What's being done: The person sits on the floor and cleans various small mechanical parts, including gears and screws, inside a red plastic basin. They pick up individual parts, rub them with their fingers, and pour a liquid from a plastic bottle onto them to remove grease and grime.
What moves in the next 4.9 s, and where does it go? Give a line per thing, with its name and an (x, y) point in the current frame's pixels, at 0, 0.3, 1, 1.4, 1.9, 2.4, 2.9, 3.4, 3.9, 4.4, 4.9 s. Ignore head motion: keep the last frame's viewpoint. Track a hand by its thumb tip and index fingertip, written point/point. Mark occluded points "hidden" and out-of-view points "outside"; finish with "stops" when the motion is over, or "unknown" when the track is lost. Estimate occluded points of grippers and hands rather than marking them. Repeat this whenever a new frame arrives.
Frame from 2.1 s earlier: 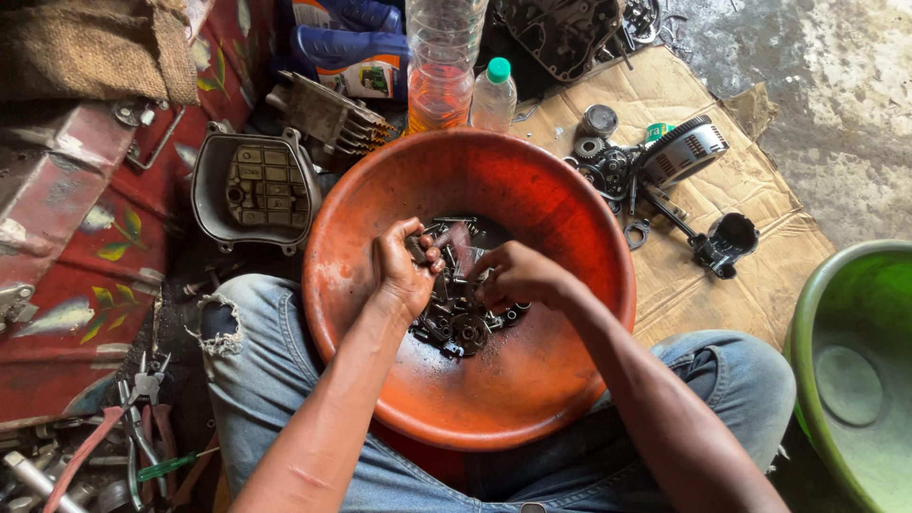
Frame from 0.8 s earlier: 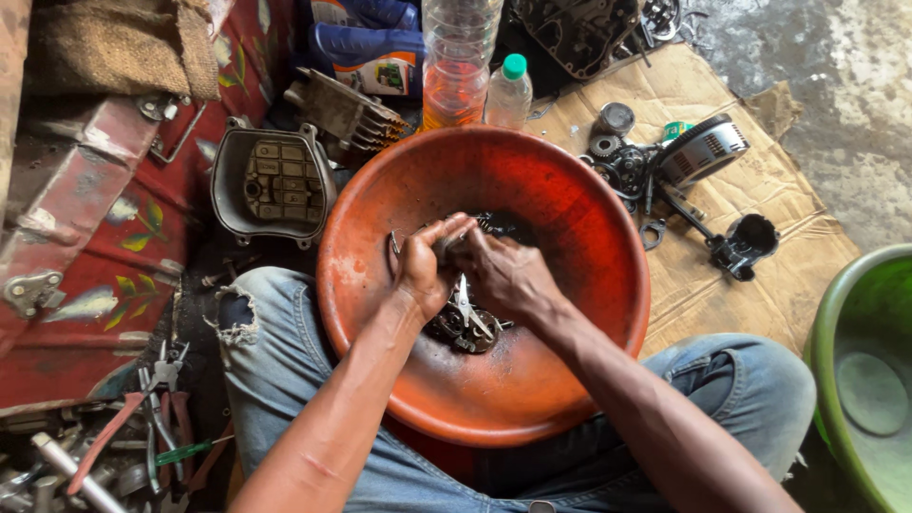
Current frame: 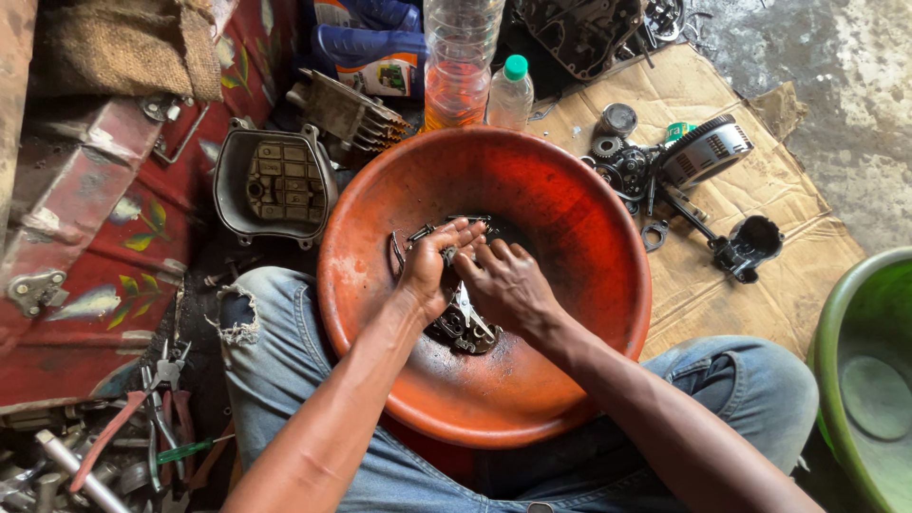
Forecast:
small metal gear: (447, 255) (446, 254) (441, 253) (444, 257) (444, 260) (444, 262) (444, 265) (445, 267) (438, 281) (445, 275) (439, 264)
small cleaning brush with metal band: (462, 257) (463, 260) (517, 232) (500, 223) (459, 264) (467, 259) (503, 219) (483, 236) (461, 273) (463, 277) (531, 216)
left hand: (458, 234)/(468, 217) (460, 239)/(467, 219) (445, 235)/(442, 223) (447, 238)/(447, 229) (449, 239)/(449, 231) (459, 227)/(484, 221) (447, 244)/(440, 236) (435, 222)/(453, 227) (453, 218)/(481, 226) (452, 204)/(496, 221) (443, 238)/(453, 223)
right hand: (466, 273)/(463, 254) (449, 271)/(451, 258) (536, 239)/(529, 221) (501, 238)/(508, 225) (454, 278)/(453, 265) (461, 271)/(462, 265) (516, 225)/(506, 213) (482, 251)/(493, 258) (452, 300)/(462, 294) (463, 291)/(454, 269) (534, 236)/(541, 232)

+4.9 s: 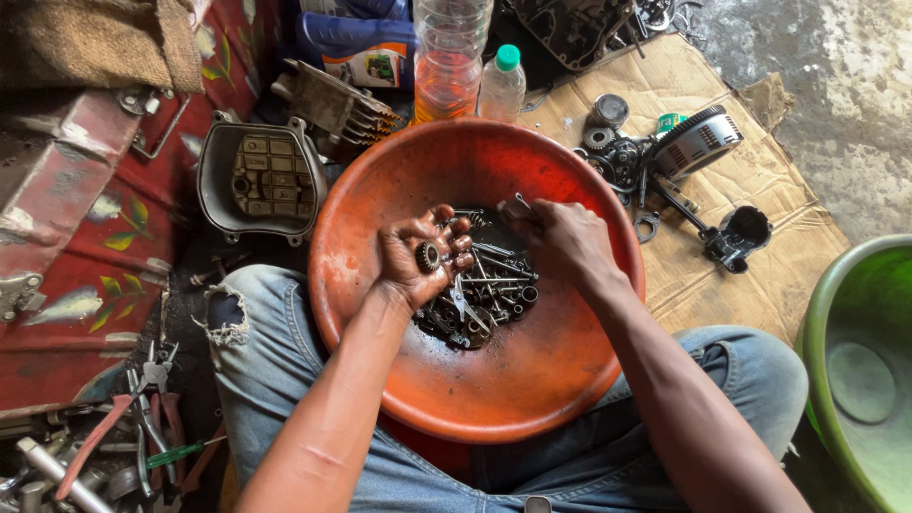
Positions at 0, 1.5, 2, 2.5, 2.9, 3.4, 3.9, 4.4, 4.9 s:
small metal gear: (428, 256) (451, 242) (436, 244) (432, 250) (438, 248) (459, 257) stops
small cleaning brush with metal band: (519, 207) hidden (522, 265) stops
small plastic bottle with green cap: (502, 87) (502, 87) (502, 87) (502, 87) (500, 108) (561, 171) (570, 170) (572, 174) (552, 179)
left hand: (431, 230)/(441, 215) (444, 230)/(468, 225) (413, 225)/(446, 220) (418, 231)/(440, 226) (426, 230)/(441, 226) (446, 232)/(470, 236) (446, 224)/(470, 235) (444, 220)/(472, 233) (462, 232)/(475, 235)
right hand: (522, 227)/(529, 223) (450, 251)/(460, 252) (536, 226)/(525, 224) (547, 89)/(529, 107) (506, 88)/(506, 101) (544, 196)/(547, 165) (545, 195)/(550, 160) (541, 196)/(547, 162) (535, 201)/(542, 166)

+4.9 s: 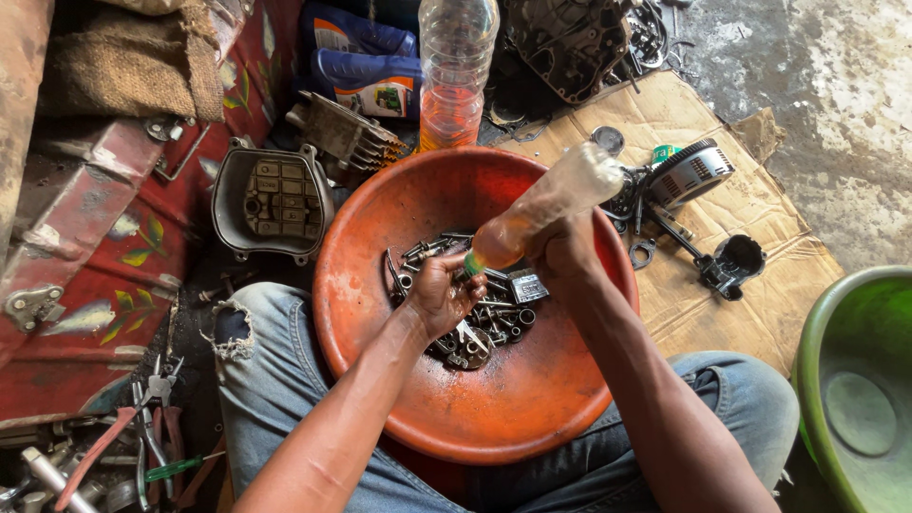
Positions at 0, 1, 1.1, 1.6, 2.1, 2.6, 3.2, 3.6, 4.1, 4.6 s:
small metal gear: (462, 275) (463, 270) (462, 274) (471, 266) (469, 263) (469, 258) (477, 265) (472, 269) (474, 265) (478, 264)
small plastic bottle with green cap: (549, 207) (556, 196) (546, 203) (559, 195) (550, 198) (561, 195) (562, 198) (563, 195) (563, 194) (573, 192)
left hand: (467, 252)/(479, 254) (459, 248)/(472, 257) (461, 251)/(474, 256) (458, 247)/(475, 247) (454, 243)/(471, 247) (448, 236)/(466, 241) (473, 251)/(477, 244) (495, 284)/(485, 256) (493, 266)/(490, 247) (497, 277)/(487, 250)

